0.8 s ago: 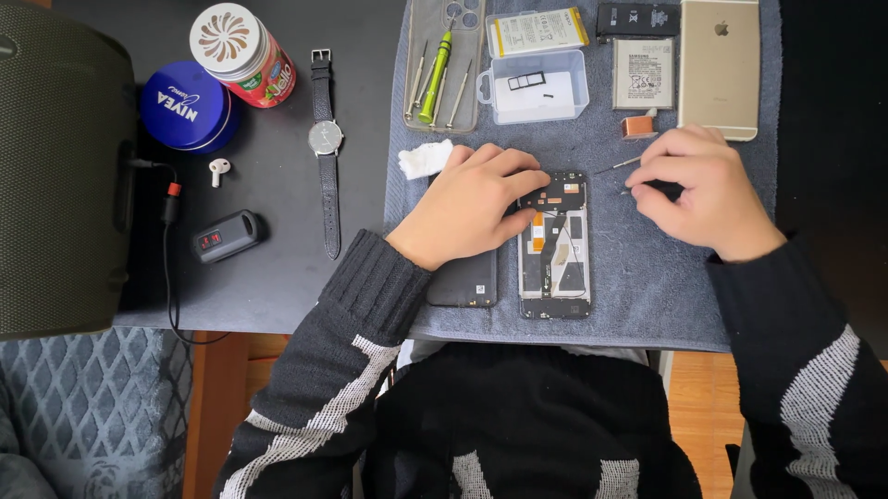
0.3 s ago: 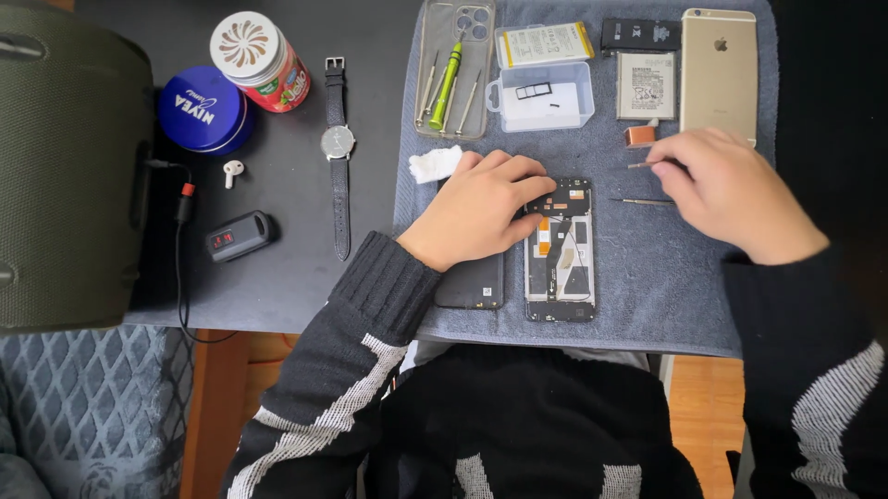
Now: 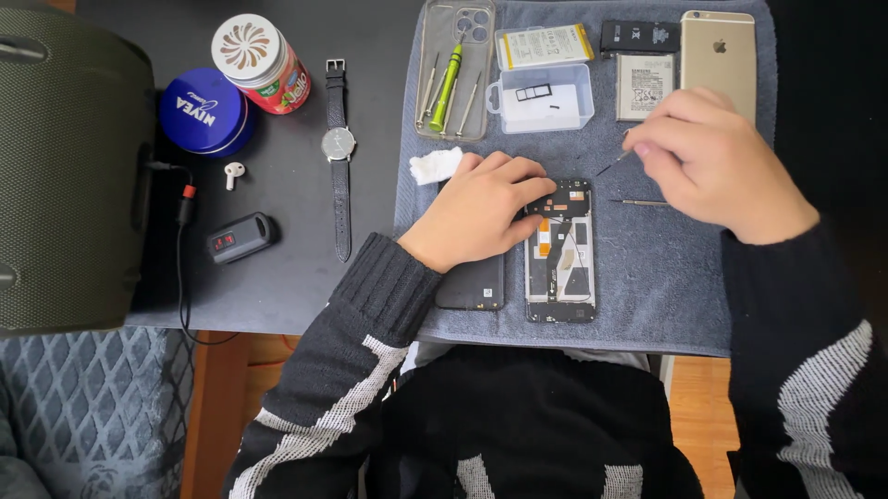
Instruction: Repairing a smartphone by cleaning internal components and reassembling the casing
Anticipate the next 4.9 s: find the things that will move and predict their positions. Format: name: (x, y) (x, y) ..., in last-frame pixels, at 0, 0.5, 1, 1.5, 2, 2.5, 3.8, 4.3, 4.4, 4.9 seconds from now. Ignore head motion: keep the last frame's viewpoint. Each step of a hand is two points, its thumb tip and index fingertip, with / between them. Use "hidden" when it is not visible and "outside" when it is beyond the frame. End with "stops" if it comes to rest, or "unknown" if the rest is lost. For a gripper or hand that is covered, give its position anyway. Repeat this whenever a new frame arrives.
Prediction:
thin metal screwdriver: (622, 158) (610, 160) (607, 161) (603, 161) (615, 154) (619, 155) (636, 138) stops
left hand: (541, 220)/(553, 192) (540, 221)/(554, 190) (540, 221)/(553, 191) (540, 221)/(554, 191) (540, 221)/(552, 191) (555, 177)/(569, 172) (587, 169)/(599, 163) (580, 177)/(593, 168) stops
right hand: (645, 142)/(628, 152) (626, 145)/(612, 156) (604, 148)/(604, 163) (607, 160)/(590, 157) (617, 153)/(603, 147) (621, 150)/(610, 146) (629, 149)/(614, 142) (634, 149)/(616, 145) stops

